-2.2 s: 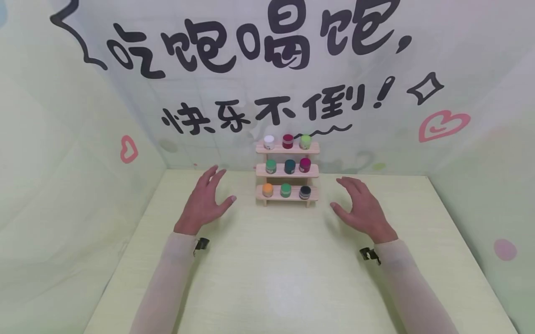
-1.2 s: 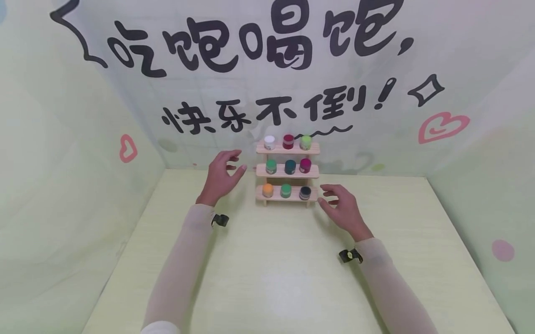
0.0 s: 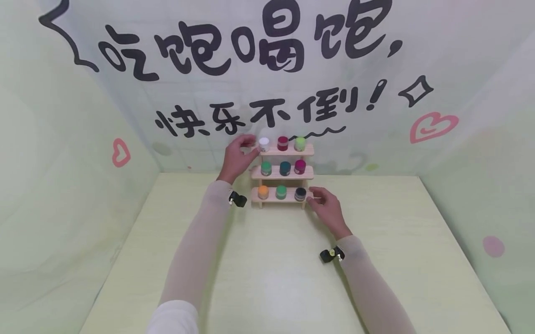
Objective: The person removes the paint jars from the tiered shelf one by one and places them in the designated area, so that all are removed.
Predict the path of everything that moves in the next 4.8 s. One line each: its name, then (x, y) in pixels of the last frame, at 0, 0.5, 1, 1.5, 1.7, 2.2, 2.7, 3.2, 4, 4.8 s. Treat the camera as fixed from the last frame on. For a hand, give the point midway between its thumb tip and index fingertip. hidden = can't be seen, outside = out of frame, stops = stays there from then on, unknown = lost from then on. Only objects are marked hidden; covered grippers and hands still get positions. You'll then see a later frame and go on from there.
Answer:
white paint jar: (264, 144) (264, 145) (260, 146) (246, 147) (242, 148) (233, 159) (231, 171) (229, 184) (227, 192) (227, 192)
left hand: (258, 142) (265, 144) (261, 145) (247, 147) (242, 148) (235, 158) (232, 171) (230, 185) (227, 192) (226, 191)

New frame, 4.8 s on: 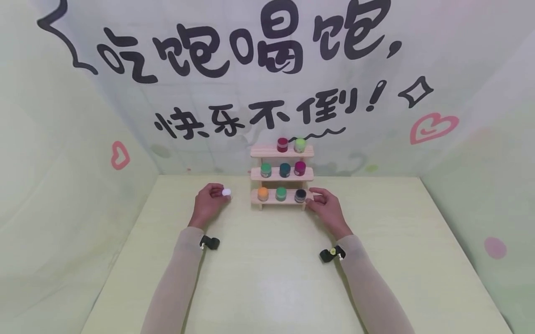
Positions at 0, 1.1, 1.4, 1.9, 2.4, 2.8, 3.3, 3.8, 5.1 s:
dark red paint jar: (283, 145) (283, 145) (283, 145) (283, 145) (283, 145) (282, 144) (281, 145) (277, 147) (243, 164)
left hand: (225, 193) (239, 165) (247, 157) (262, 147) (278, 144) (283, 143) (284, 144) (280, 147) (247, 163)

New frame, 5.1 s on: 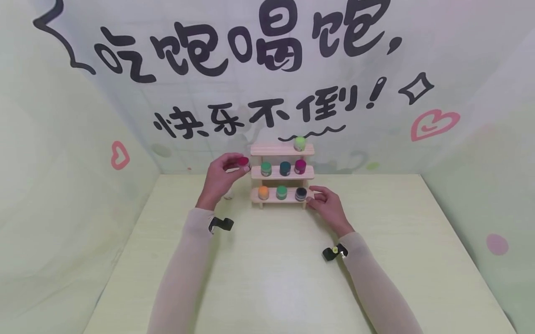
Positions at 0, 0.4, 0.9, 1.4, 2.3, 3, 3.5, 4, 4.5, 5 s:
dark red paint jar: (243, 163) (234, 172) (223, 180) (213, 187) (212, 193) stops
left hand: (247, 162) (236, 170) (224, 178) (214, 186) (212, 193) (211, 184) (216, 175) (230, 165) (248, 154) (263, 149)

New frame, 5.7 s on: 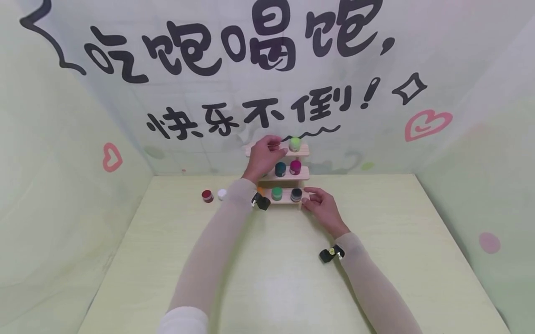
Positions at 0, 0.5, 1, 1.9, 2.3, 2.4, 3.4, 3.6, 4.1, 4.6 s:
lime green paint jar: (294, 144) (295, 143) (294, 144) (277, 153) (262, 157) (259, 158) (221, 169) (216, 174) (203, 182) (192, 190)
left hand: (285, 144) (296, 142) (296, 143) (279, 151) (264, 155) (261, 155) (223, 167) (217, 172) (202, 180) (192, 189)

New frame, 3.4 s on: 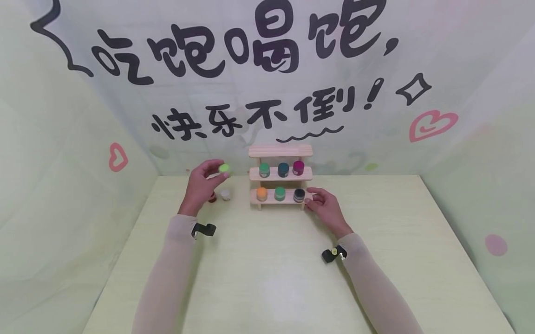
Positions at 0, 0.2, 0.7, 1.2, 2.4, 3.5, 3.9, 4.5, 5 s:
lime green paint jar: (225, 170) (220, 175) (207, 183) (196, 190) (194, 197) stops
left hand: (226, 167) (220, 172) (206, 180) (196, 189) (190, 188) (210, 169) (222, 166) (247, 164) (261, 166)

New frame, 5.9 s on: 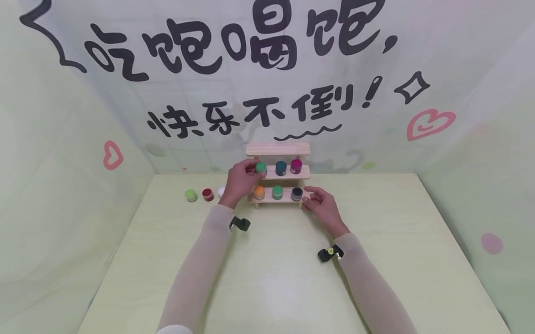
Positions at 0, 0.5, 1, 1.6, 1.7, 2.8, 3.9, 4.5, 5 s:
green paint jar: (261, 169) (252, 169) (240, 173) (228, 185) (227, 186) (222, 205) (223, 209) stops
left hand: (263, 167) (254, 167) (242, 172) (229, 184) (229, 185) (223, 205) (221, 199) (227, 189) (236, 178)

